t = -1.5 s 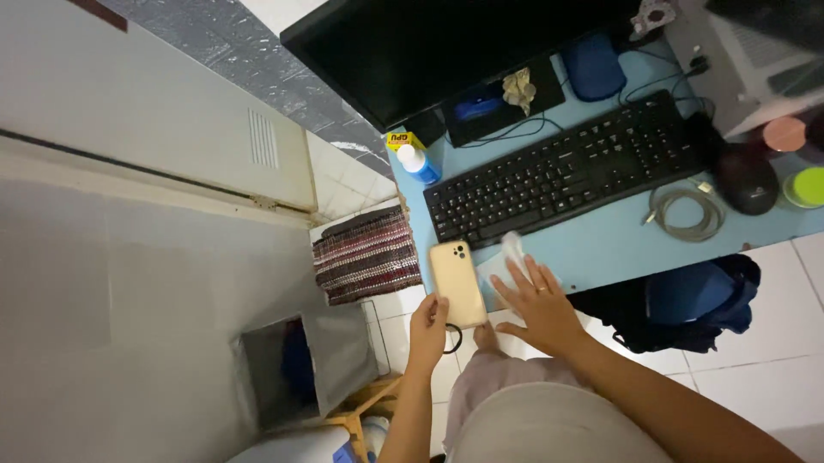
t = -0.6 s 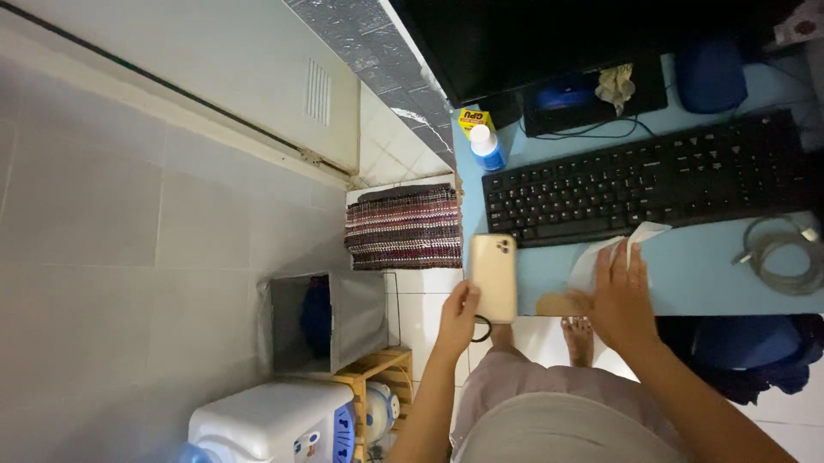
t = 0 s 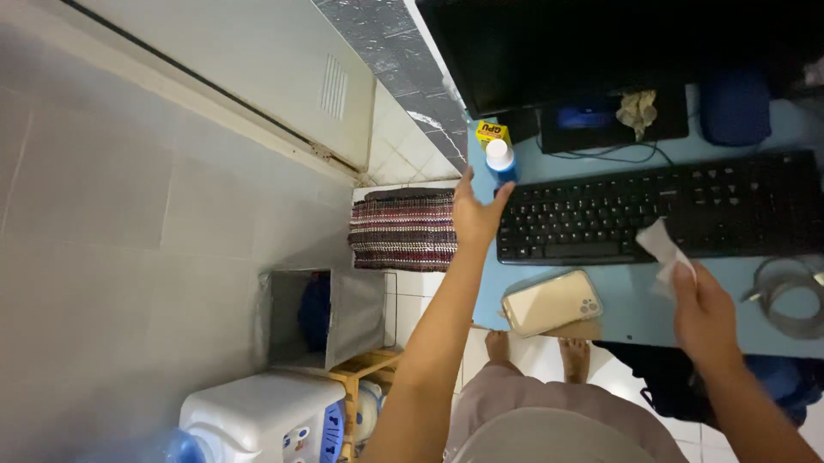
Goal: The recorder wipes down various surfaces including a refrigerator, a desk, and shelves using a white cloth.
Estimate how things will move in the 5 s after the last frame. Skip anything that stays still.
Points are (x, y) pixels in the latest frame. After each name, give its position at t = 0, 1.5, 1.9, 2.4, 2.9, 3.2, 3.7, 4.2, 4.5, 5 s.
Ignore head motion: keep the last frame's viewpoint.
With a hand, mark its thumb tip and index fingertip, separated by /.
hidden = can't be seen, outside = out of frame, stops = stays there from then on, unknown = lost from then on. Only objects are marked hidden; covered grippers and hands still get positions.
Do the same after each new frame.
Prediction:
white wiping cloth: (666, 252) (540, 161) (522, 145) (521, 150) (492, 162) (491, 185) (534, 223) (549, 240) (611, 289) (719, 374)
blue bottle with white cap: (502, 165) (455, 159) (478, 145) (487, 154) (486, 148) (483, 162) (444, 141) (538, 222) (696, 337) (701, 333)
black ring band: hidden hidden hidden (450, 181) hidden hidden hidden hidden (508, 248) hidden
left hand: (511, 188)/(473, 170) (468, 169)/(441, 155) (489, 158)/(457, 137) (459, 162)/(459, 125) (477, 133)/(475, 108) (459, 160)/(460, 128) (451, 171)/(451, 146) (492, 221)/(506, 185) (539, 235)/(552, 216) (506, 180)/(496, 163)
right hand: (676, 271)/(670, 267) (538, 147)/(544, 138) (518, 113)/(539, 86) (517, 137)/(517, 113) (470, 163)/(495, 124) (480, 175)/(502, 149) (537, 211)/(559, 187) (522, 221)/(563, 198) (663, 331)/(752, 310) (682, 349)/(730, 333)

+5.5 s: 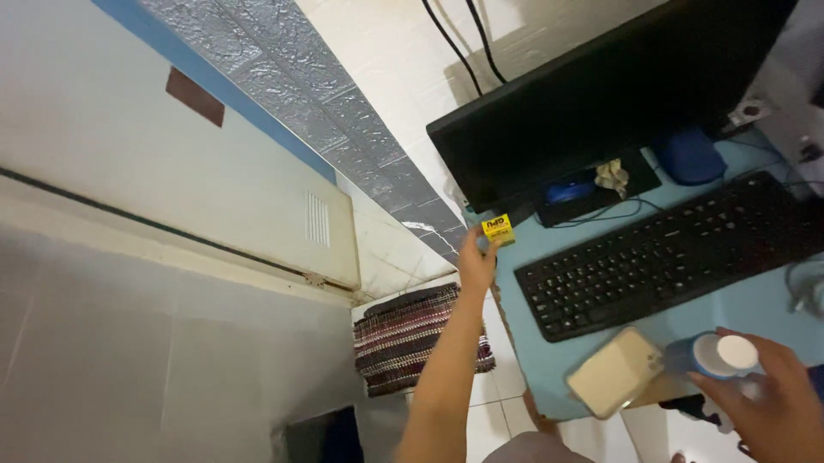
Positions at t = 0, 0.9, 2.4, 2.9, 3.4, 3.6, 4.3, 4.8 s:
white wiping cloth: (734, 399) hidden (770, 406) (793, 381) (813, 360) (805, 336) outside outside
blue bottle with white cap: (709, 356) (700, 330) (715, 326) stops
black ring band: hidden hidden (617, 348) outside outside outside outside hidden
small yellow GPU box: (497, 230) (498, 244) (535, 257) stops
left hand: (497, 241)/(481, 227) (502, 258)/(486, 246) (620, 334)/(628, 325) outside outside (807, 393)/(810, 352) outside outside
right hand: (698, 383)/(721, 342) (673, 345)/(696, 318) (709, 391)/(735, 364) outside outside outside outside outside

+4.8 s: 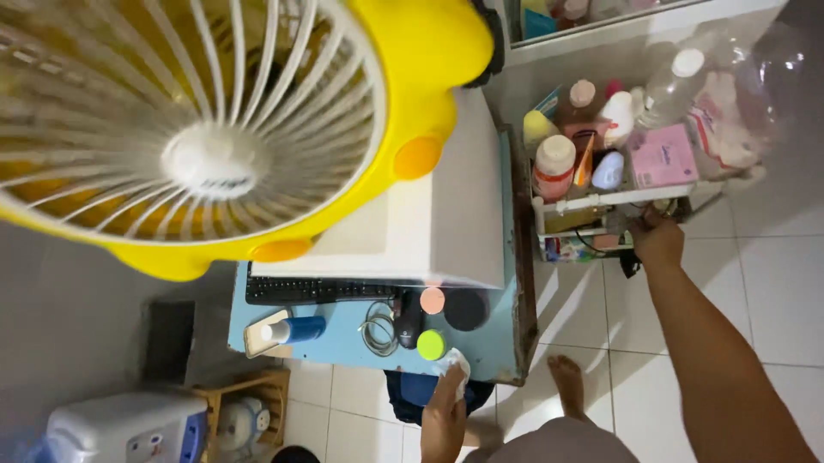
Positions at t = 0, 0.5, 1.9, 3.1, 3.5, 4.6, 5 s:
white wiping cloth: (453, 368) (470, 368) (458, 400) hidden hidden outside (194, 407)
left hand: (454, 400)/(457, 370) (485, 407)/(482, 376) (462, 439)/(457, 405) (371, 395)/(361, 388) (373, 363)/(366, 355) outside (182, 393)/(191, 385)
right hand: (625, 222)/(637, 219) (621, 187)/(632, 178) (490, 434)/(480, 409) (394, 456)/(380, 433) (406, 450)/(402, 419) (298, 342)/(284, 300) (305, 356)/(299, 308)

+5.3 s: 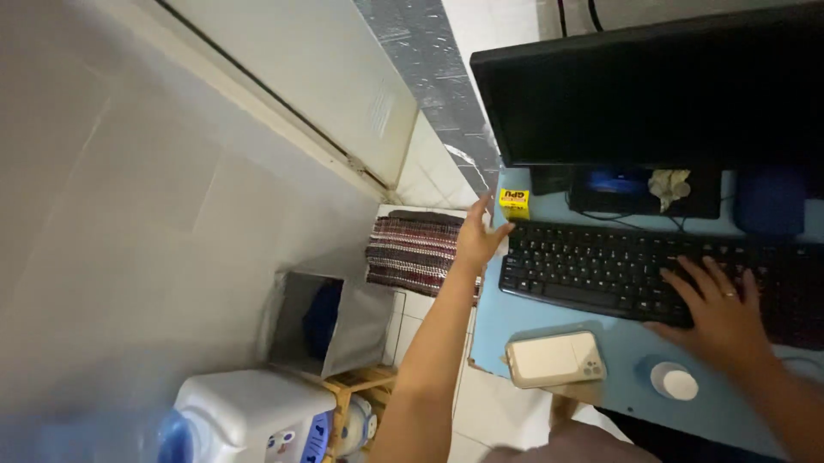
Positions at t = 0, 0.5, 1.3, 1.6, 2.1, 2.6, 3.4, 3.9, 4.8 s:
white wiping cloth: (497, 239) (483, 237) hidden hidden (468, 241) (548, 149) (553, 154) (561, 148) (578, 160)
small yellow GPU box: (514, 203) (491, 203) (462, 235) (491, 274) (498, 279) stops
small black cube speaker: (548, 181) (548, 181) (546, 166) (542, 167) (558, 184) (567, 180) (575, 187) stops
left hand: (508, 223)/(487, 194) (490, 220)/(478, 204) (463, 251)/(455, 235) (483, 282)/(484, 263) (465, 237)/(469, 220) (540, 197)/(551, 164) (541, 199)/(554, 168) (541, 189)/(560, 162) (551, 196)/(565, 192)
right hand: (648, 327)/(667, 268) (621, 276)/(627, 241) (538, 178)/(583, 164) (541, 185)/(581, 174) (561, 193)/(600, 186) (592, 180)/(590, 169) (609, 184)/(592, 175) (554, 196)/(582, 163) (550, 197)/(590, 155)

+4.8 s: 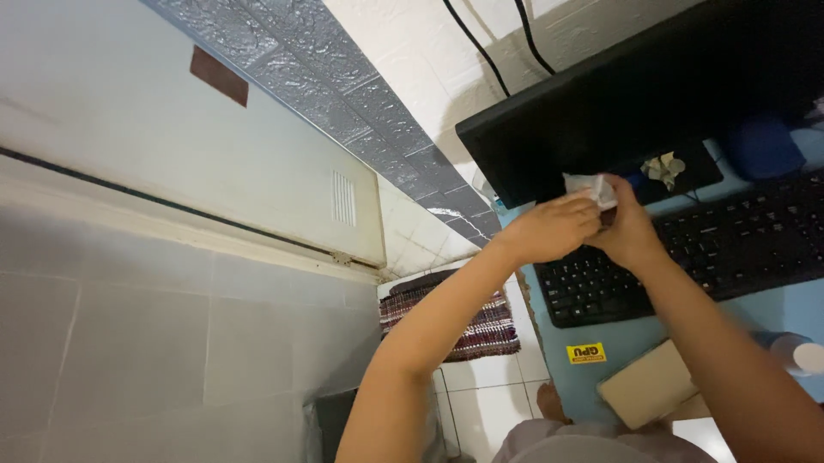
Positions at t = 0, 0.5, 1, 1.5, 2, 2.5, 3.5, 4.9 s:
phone in cream case: (651, 383) (651, 383) (651, 383) (651, 383) (651, 383) (651, 383) (651, 383) (655, 400)
white wiping cloth: (590, 190) (562, 174) (564, 176) (539, 241) (530, 271) (536, 259) hidden (569, 355)
small yellow GPU box: (586, 352) (586, 352) (586, 352) (586, 352) (586, 352) (586, 352) (508, 274) (520, 256)
small black cube speaker: (605, 215) (574, 211) (588, 211) (572, 212) (549, 225) (544, 215) (538, 232) (538, 232)
left hand: (580, 237)/(592, 226) (545, 212)/(569, 187) (576, 244)/(582, 196) (533, 263)/(550, 252) (535, 225)/(533, 230) (541, 222)/(523, 217) (500, 288)/(490, 271) (577, 392)/(590, 366)
right hand: (575, 236)/(594, 180) (574, 237)/(605, 187) (579, 233)/(592, 197) (577, 234)/(593, 199) (555, 252)/(570, 204) (556, 225)/(567, 199) (741, 412)/(794, 408) (668, 398)/(717, 384)

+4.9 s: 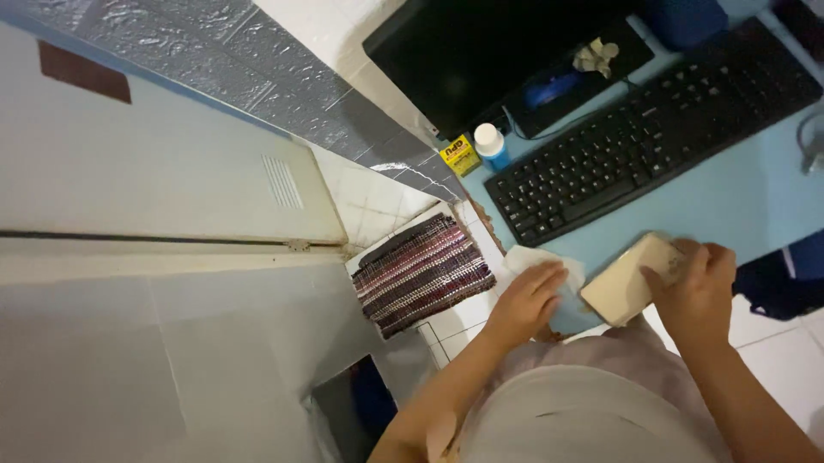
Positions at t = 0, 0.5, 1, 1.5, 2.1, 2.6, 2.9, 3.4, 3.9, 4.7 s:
phone in cream case: (632, 279) (692, 297) (791, 334) outside outside outside outside (806, 248) (776, 284) (681, 332)
white wiping cloth: (541, 268) (553, 271) (546, 278) (570, 268) (550, 302) (713, 184) (692, 233) (633, 278) (524, 341) (528, 328)
left hand: (559, 300)/(563, 271) (571, 305)/(569, 271) (572, 292)/(555, 274) (652, 260)/(589, 244) (618, 303)/(559, 284) (810, 232)/(737, 182) (777, 290)/(716, 234) (738, 323)/(664, 278) (599, 355)/(542, 331) (557, 355)/(551, 323)
right hand: (643, 273)/(684, 244) (720, 286)/(755, 288) (819, 314)/outside outside outside outside outside (812, 187)/(803, 196) (736, 217)/(751, 202) (640, 248)/(616, 203)

